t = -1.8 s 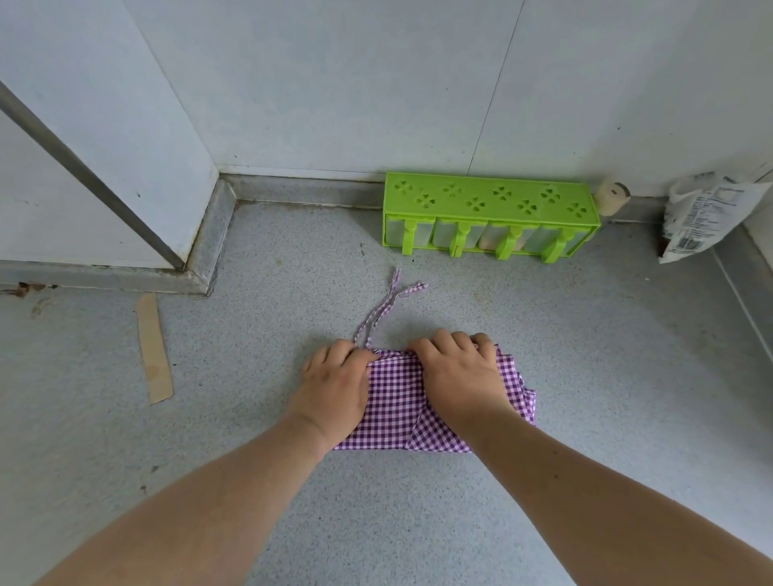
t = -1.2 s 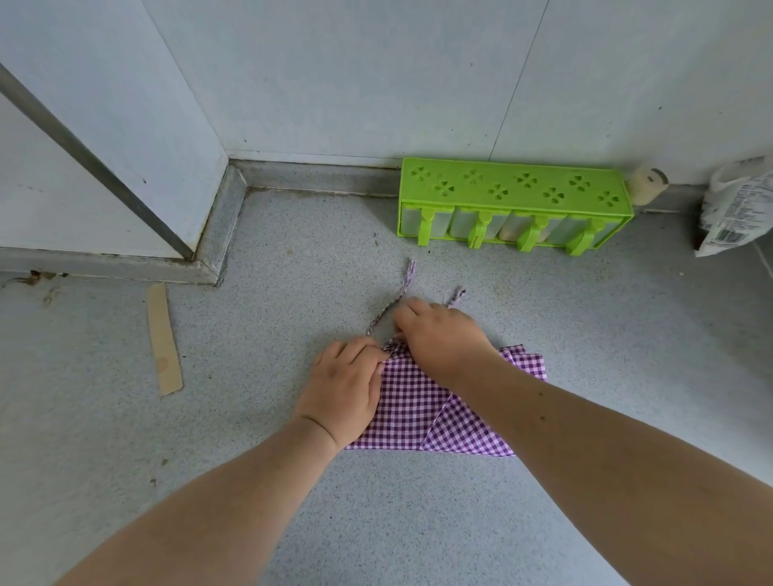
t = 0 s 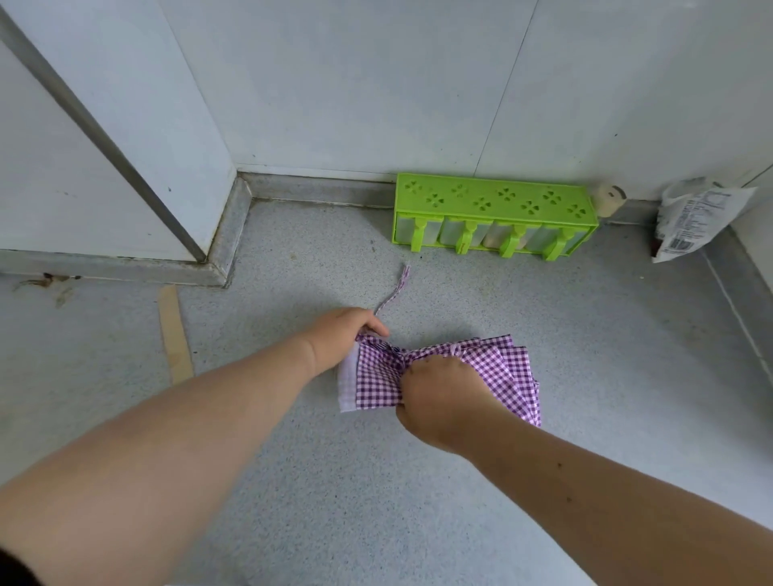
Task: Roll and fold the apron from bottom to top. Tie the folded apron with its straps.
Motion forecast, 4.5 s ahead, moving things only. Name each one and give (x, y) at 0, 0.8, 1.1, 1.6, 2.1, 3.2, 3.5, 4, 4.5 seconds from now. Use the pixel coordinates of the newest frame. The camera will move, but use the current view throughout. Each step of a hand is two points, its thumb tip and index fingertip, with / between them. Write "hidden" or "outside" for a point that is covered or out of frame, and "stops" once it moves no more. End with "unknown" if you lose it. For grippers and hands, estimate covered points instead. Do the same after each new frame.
purple gingham apron: (453, 375) (499, 436) (505, 442) (517, 444) (518, 446) (494, 425) (486, 426) (467, 446) (470, 452)
left hand: (372, 313)/(393, 340) (389, 363)/(402, 371) (352, 332)/(375, 332) (377, 344)/(376, 334) (385, 344)/(380, 362) (393, 370)/(387, 395) (408, 385)/(378, 400) (469, 400)/(447, 414) (470, 410)/(444, 359)
right hand: (402, 390)/(417, 397) (487, 361)/(497, 377) (491, 366)/(499, 378) (505, 365)/(511, 381) (505, 368)/(509, 378) (511, 353)/(490, 355) (504, 352)/(492, 360) (485, 366)/(485, 382) (482, 382)/(505, 400)

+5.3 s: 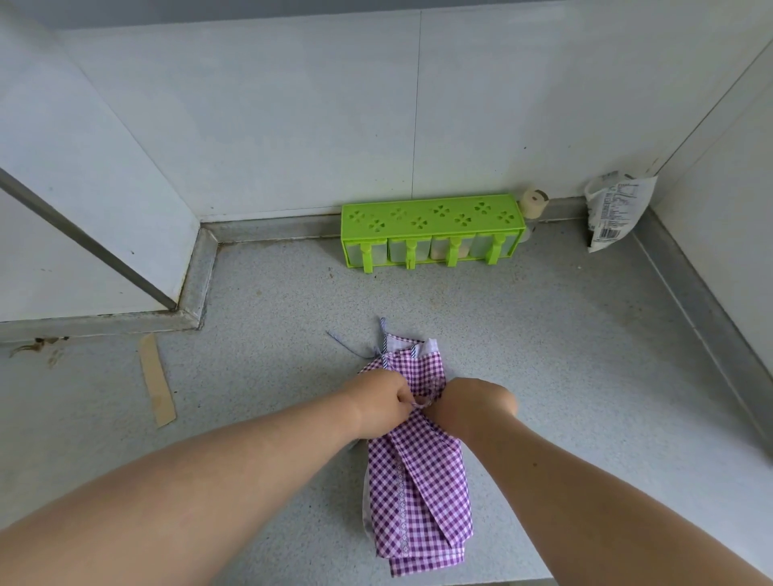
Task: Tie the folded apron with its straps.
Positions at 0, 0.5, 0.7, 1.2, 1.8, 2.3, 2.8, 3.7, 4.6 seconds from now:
purple gingham apron: (415, 459) (413, 464) (412, 465) (412, 465) (411, 462) (412, 463) (410, 462) (411, 466) (397, 476)
left hand: (409, 405)/(411, 411) (412, 394)/(416, 410) (420, 408)/(432, 425) (422, 413)/(438, 409) (438, 414)/(442, 413) (438, 405)/(425, 424) (438, 405)/(433, 411) (428, 411)/(412, 423) (427, 407)/(414, 419)
right hand: (439, 395)/(457, 415) (431, 402)/(443, 413) (464, 416)/(460, 422) (469, 411)/(455, 414) (452, 376)/(461, 391) (424, 389)/(436, 400) (436, 411)/(435, 391) (472, 385)/(464, 390) (421, 419)/(433, 420)

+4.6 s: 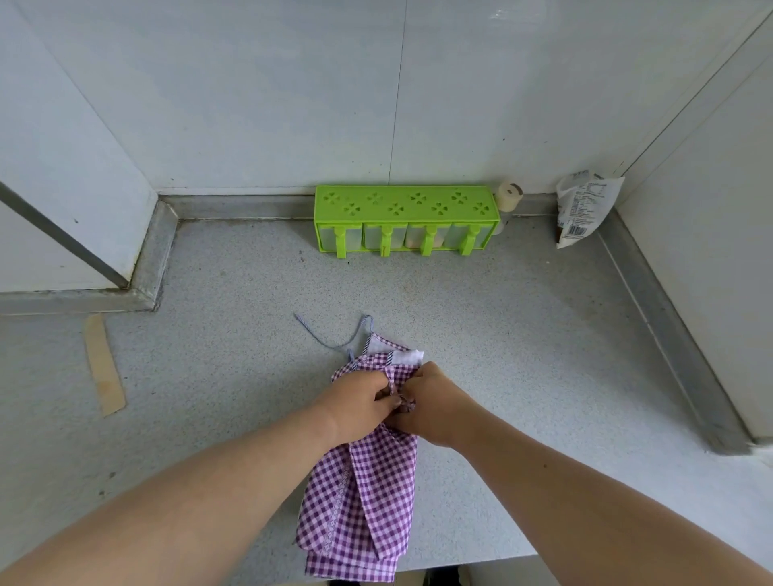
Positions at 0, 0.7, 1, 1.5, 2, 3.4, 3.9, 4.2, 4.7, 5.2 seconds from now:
purple gingham apron: (365, 464) (374, 459) (373, 461) (372, 460) (372, 463) (391, 460) (397, 461) stops
left hand: (398, 394)/(383, 407) (402, 392)/(392, 404) (402, 392)/(390, 403) (401, 392)/(394, 403) (400, 393)/(400, 403) (408, 388)/(407, 397) (407, 392)/(409, 396) stops
right hand: (392, 407)/(403, 408) (441, 408)/(447, 426) (399, 411)/(429, 419) (407, 411)/(425, 415) (413, 402)/(421, 412) (430, 386)/(425, 408) (417, 380)/(419, 386) (423, 379)/(409, 380) (417, 390)/(414, 384) (410, 385)/(407, 383)

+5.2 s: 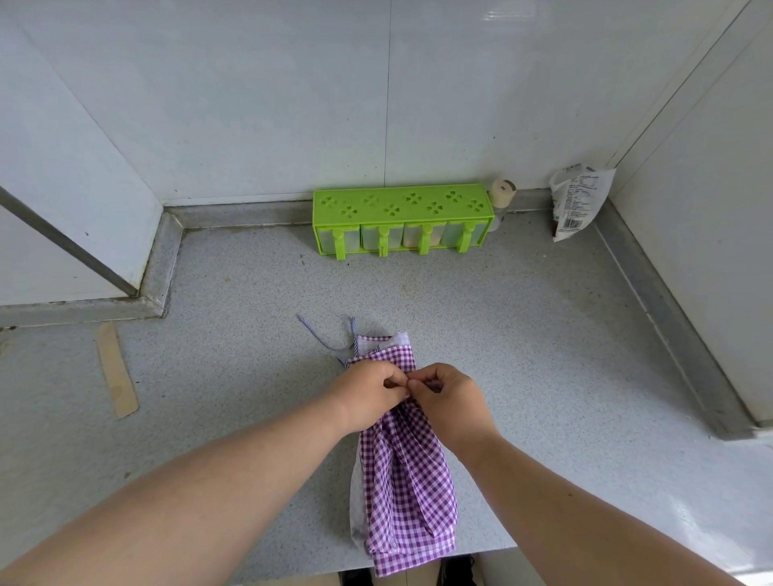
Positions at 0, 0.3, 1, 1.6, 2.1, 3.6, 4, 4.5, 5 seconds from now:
purple gingham apron: (402, 457) (402, 457) (405, 457) (410, 460) (411, 460) (429, 459) (455, 459) (447, 479) (447, 478)
left hand: (409, 388)/(414, 389) (407, 383)/(404, 398) (409, 378)/(400, 388) (409, 382)/(414, 385) (398, 379)/(400, 385) (366, 401)/(353, 361) (385, 413)/(374, 380) (362, 373)/(357, 382) (328, 341)/(348, 343)
right hand: (410, 379)/(407, 377) (417, 376)/(411, 373) (418, 381)/(421, 383) (419, 381)/(418, 379) (426, 394)/(427, 394) (410, 409)/(393, 393) (437, 407)/(415, 395) (381, 412)/(390, 383) (405, 395)/(390, 397)

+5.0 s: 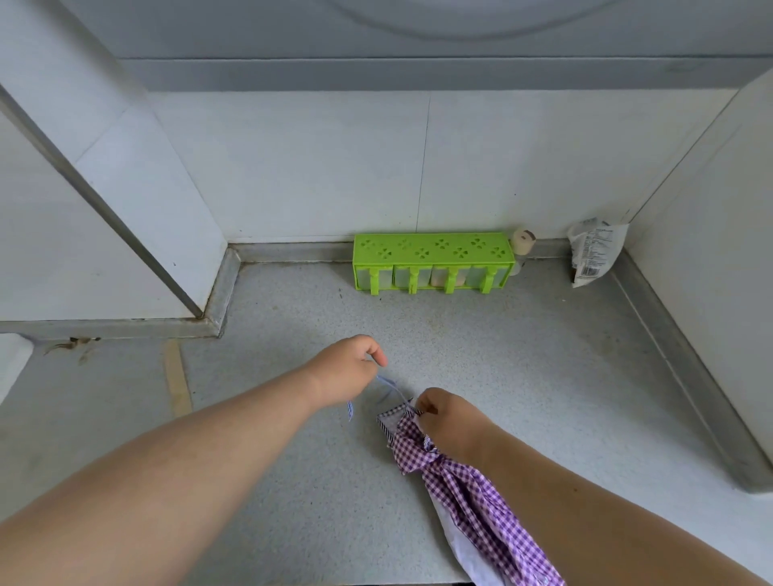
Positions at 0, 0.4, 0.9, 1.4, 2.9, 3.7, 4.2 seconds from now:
purple gingham apron: (465, 498) (465, 500) (465, 496) (479, 491) (460, 468) (451, 474) (446, 466)
left hand: (363, 364)/(380, 367) (377, 349)/(395, 351) (378, 400)/(361, 412) (402, 383)/(401, 398) (465, 288)/(465, 294) (465, 305)/(466, 308) (450, 303)/(437, 320)
right hand: (429, 418)/(415, 419) (418, 402)/(408, 423) (442, 375)/(433, 401) (451, 379)/(435, 389) (466, 294)/(461, 301) (453, 324)/(445, 332) (456, 319)/(454, 325)

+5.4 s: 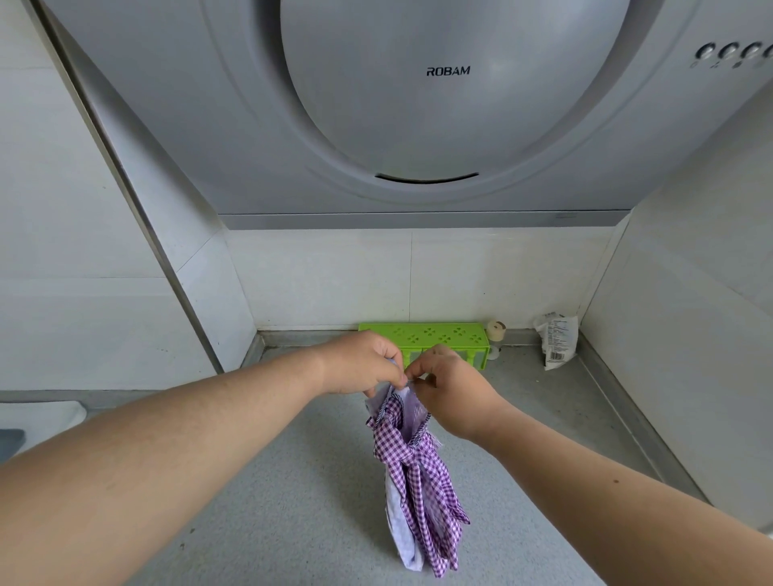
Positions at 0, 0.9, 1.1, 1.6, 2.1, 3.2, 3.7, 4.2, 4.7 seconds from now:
purple gingham apron: (418, 478) (415, 487) (415, 490) (414, 498) (417, 503) (413, 521) (406, 522) (403, 517) (396, 512)
left hand: (400, 380)/(394, 383) (381, 360)/(384, 380) (372, 377)/(374, 390) (397, 392)/(371, 404) (379, 358)/(385, 378) (380, 394)/(378, 406) (365, 393)/(363, 413) (351, 410)/(353, 409) (342, 410)/(344, 411)
right hand: (419, 381)/(402, 377) (406, 369)/(407, 385) (403, 374)/(405, 390) (403, 384)/(406, 401) (406, 378)/(410, 392) (395, 398)/(389, 400) (367, 406)/(364, 410) (362, 403)/(353, 408) (350, 403)/(347, 411)

